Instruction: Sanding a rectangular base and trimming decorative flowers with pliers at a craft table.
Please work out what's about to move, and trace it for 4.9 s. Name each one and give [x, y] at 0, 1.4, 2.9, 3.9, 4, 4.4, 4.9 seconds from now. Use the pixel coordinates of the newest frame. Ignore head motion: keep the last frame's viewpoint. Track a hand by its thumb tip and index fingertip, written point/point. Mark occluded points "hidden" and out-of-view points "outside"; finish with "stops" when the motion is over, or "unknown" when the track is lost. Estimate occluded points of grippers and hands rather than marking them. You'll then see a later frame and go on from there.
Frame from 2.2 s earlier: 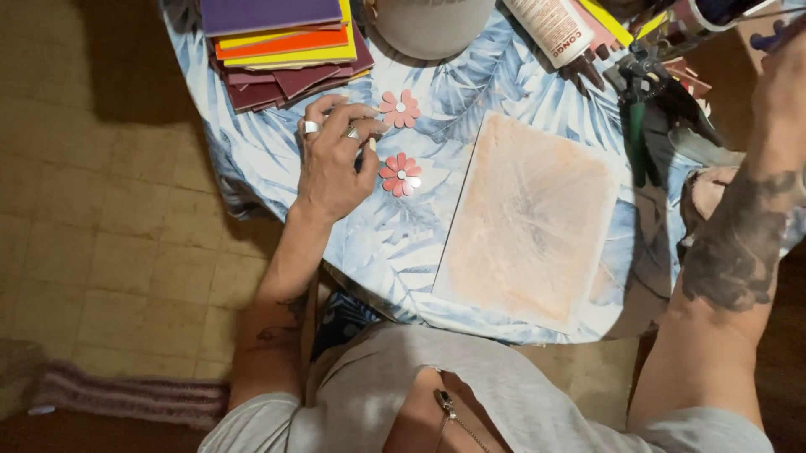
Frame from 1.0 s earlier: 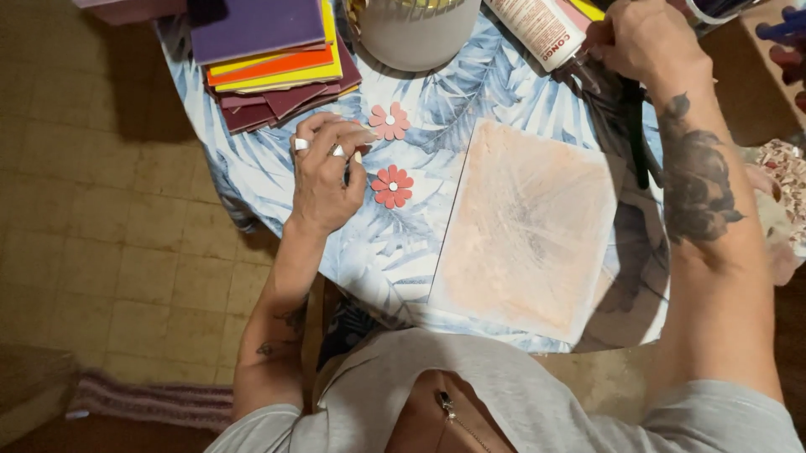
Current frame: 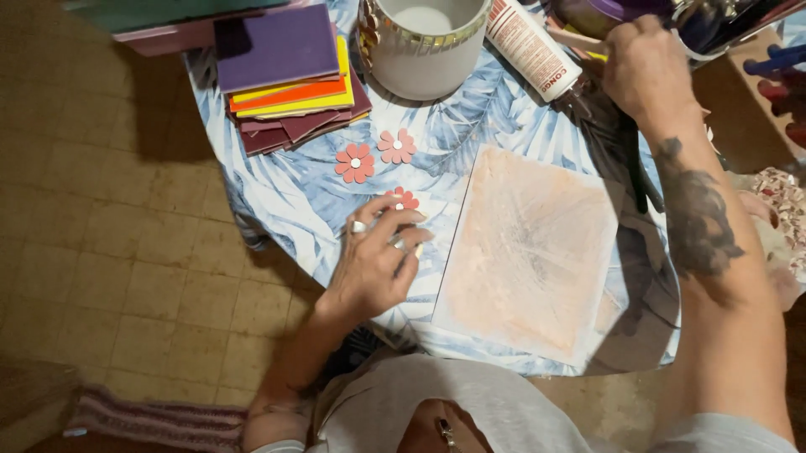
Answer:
peach rectangular sanding sheet: [526, 254] [526, 254] hidden outside stops
pink tile strip: hidden [460, 250] [462, 249] [472, 228] [473, 225] [477, 230] [489, 241]
green-handled tile nippers: [633, 157] [633, 157] [633, 157] [791, 183] [720, 199] [622, 242] [556, 236]
left hand: [411, 247]/[426, 236] [459, 257]/[466, 249] [462, 258]/[467, 250] [477, 238]/[482, 228] [477, 234]/[485, 226] [484, 242]/[490, 239] [492, 247]/[496, 242]
right hand: [620, 45]/[617, 41] [616, 303]/[636, 285] unknown

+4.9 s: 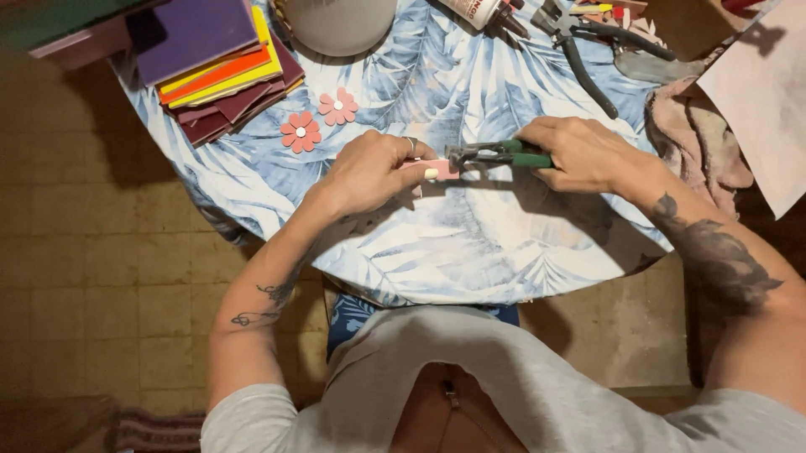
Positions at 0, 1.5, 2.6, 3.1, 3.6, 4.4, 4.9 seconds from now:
pink tile strip: [431, 170] [431, 179] hidden hidden outside stops
green-handled tile nippers: [501, 155] [498, 163] [540, 156] [541, 162] [564, 154] [520, 113] [513, 126]
small pink tile piece: hidden hidden [462, 191] [462, 191] [461, 162] [459, 103] [467, 110]
left hand: [429, 173]/[436, 169] [432, 186]/[441, 180] [520, 16]/[483, 41] [506, 58]/[487, 61] [461, 189]/[447, 177] [457, 101]/[462, 96] [465, 105]/[467, 95]
right hand: [534, 170]/[525, 150] [532, 175]/[533, 168] [543, 166]/[557, 129] [546, 169]/[558, 135] [554, 164]/[570, 133] [540, 135]/[539, 118] [531, 144]/[537, 128]

